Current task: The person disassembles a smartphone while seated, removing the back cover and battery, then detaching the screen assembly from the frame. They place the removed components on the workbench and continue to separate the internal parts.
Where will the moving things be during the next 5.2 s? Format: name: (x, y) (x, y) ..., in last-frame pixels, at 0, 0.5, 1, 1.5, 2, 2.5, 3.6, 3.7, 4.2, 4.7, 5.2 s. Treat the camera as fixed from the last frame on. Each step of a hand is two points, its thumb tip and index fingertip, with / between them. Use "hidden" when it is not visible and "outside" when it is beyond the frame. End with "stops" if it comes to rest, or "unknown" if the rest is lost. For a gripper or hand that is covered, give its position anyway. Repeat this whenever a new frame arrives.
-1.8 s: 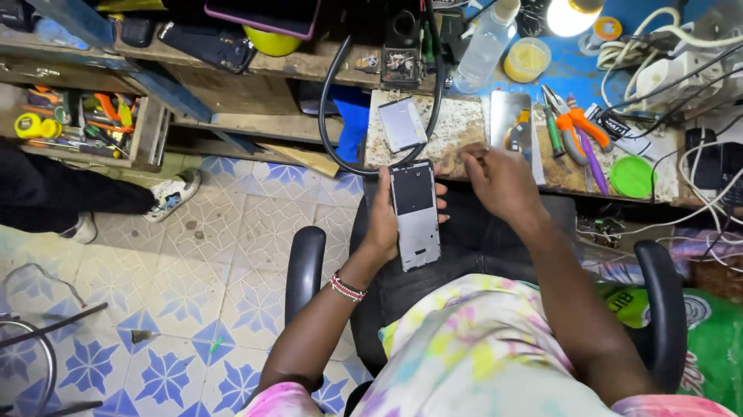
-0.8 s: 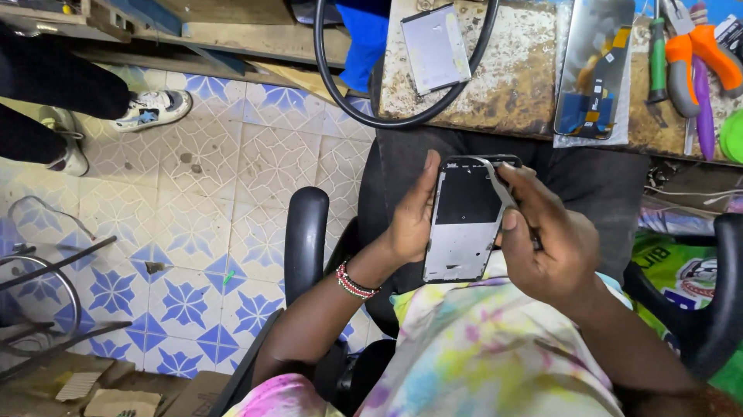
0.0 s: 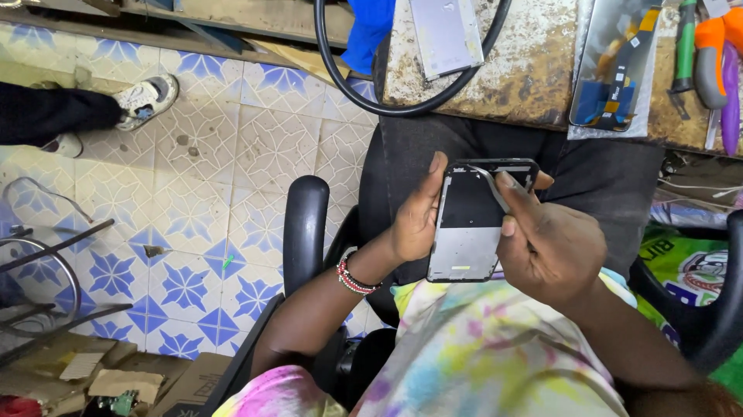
black and silver smartphone frame: (471, 222) (474, 225) (472, 224) (470, 222) (469, 222) (463, 219) (448, 203) (448, 203) (445, 199) (455, 219) (454, 228)
curved metal tweezers: (500, 197) (502, 201) (496, 198) (487, 207) (486, 204) (464, 207) (446, 235) (440, 235) (433, 251) (462, 199) (457, 229)
left hand: (446, 204)/(430, 162) (452, 206)/(439, 164) (445, 202)/(435, 162) (438, 205)/(436, 165) (444, 204)/(440, 171) (428, 144)/(525, 166) (397, 132)/(492, 139) (395, 133)/(488, 136) (391, 128)/(482, 131) (421, 144)/(510, 154) (409, 144)/(505, 167)
right hand: (512, 214)/(498, 174) (516, 217)/(501, 181) (513, 213)/(495, 178) (504, 227)/(497, 197) (504, 221)/(497, 193) (485, 232)/(475, 202) (464, 241)/(438, 219) (462, 246)/(433, 226) (458, 267)/(427, 249) (485, 209)/(458, 182) (481, 240)/(454, 219)

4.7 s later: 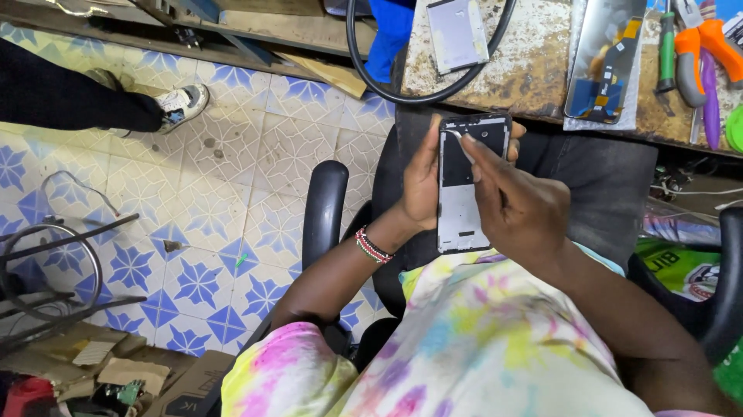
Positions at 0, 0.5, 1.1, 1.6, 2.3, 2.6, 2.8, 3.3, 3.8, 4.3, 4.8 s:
black and silver smartphone frame: (462, 183) (460, 186) (464, 199) (464, 196) (464, 192) (452, 167) (460, 185) (454, 173) (445, 155) (450, 150) (435, 142)
curved metal tweezers: (468, 154) (463, 179) (475, 172) (477, 173) (469, 171) (446, 186) (465, 158) (452, 167) (443, 180) (443, 169) (429, 197)
left hand: (434, 118)/(510, 123) (424, 115)/(504, 128) (435, 178)/(428, 144) (439, 177)/(428, 139) (432, 131)/(516, 131) (409, 105)/(488, 103) (431, 115)/(506, 120) (416, 112)/(506, 115) (405, 104)/(480, 89) (412, 105)/(487, 87) (393, 92)/(474, 75)
right hand: (487, 166)/(465, 136) (483, 191)/(460, 168) (493, 186)/(475, 157) (495, 188)/(479, 157) (491, 188)/(470, 157) (467, 204)/(442, 181) (485, 180)/(465, 146) (474, 190)/(452, 159) (465, 203)/(443, 176) (464, 194)/(443, 168) (454, 218)/(435, 197)

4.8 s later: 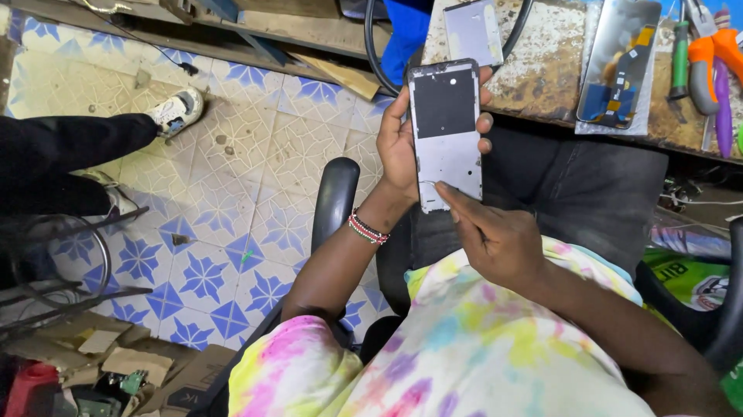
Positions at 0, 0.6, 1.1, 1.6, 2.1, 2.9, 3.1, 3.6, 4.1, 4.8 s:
black and silver smartphone frame: (447, 136) (454, 140) (453, 136) (477, 169) (468, 141) (453, 127) (454, 127) (451, 120) (463, 128) (460, 126)
curved metal tweezers: (439, 190) (446, 178) (446, 188) (475, 153) (454, 181) (442, 207) (443, 205) (457, 204) (476, 206) (468, 208)
left hand: (408, 85)/(487, 71) (413, 98)/(489, 77) (412, 96)/(485, 72) (450, 140)/(522, 117) (429, 101)/(496, 90) (411, 91)/(480, 78) (411, 90)/(481, 79) (409, 82)/(480, 72) (419, 89)/(504, 98) (412, 89)/(502, 96)
right hand: (463, 212)/(445, 189) (468, 200)/(444, 173) (470, 215)/(448, 188) (491, 180)/(475, 145) (476, 201)/(455, 173) (470, 225)/(448, 204) (471, 225)/(451, 203) (473, 221)/(462, 195) (502, 218)/(481, 202) (498, 218)/(476, 205)

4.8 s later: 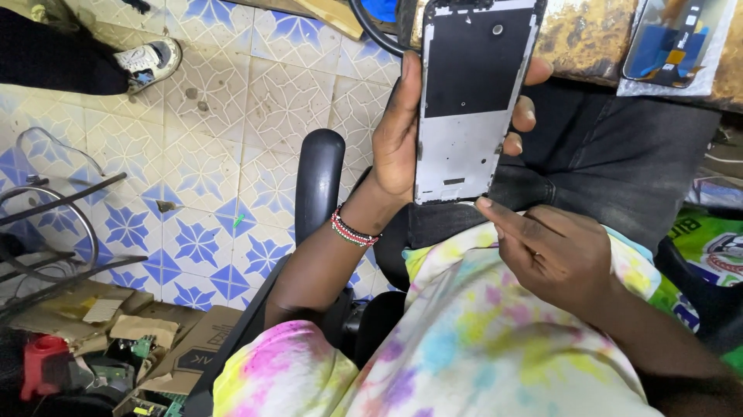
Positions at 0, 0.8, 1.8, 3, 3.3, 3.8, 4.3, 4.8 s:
black and silver smartphone frame: (471, 108) (477, 109) (477, 109) (463, 113) (492, 168) (515, 225) (528, 221) (524, 239)
curved metal tweezers: (477, 206) (459, 209) (457, 211) (595, 172) (632, 162) (622, 175) (684, 119) (595, 195)
left hand: (405, 57)/(532, 62) (414, 58)/(529, 57) (418, 58)/(530, 58) (412, 146)/(491, 15) (410, 235)/(472, 117) (524, 142)/(571, 186) (528, 131)/(611, 205) (514, 158)/(557, 240)
right hand: (512, 217)/(487, 205) (490, 219)/(470, 207) (485, 224)/(464, 211) (564, 204)/(578, 193) (608, 181)/(584, 169) (597, 192)/(587, 207) (671, 172)/(685, 110) (607, 221)/(609, 191)

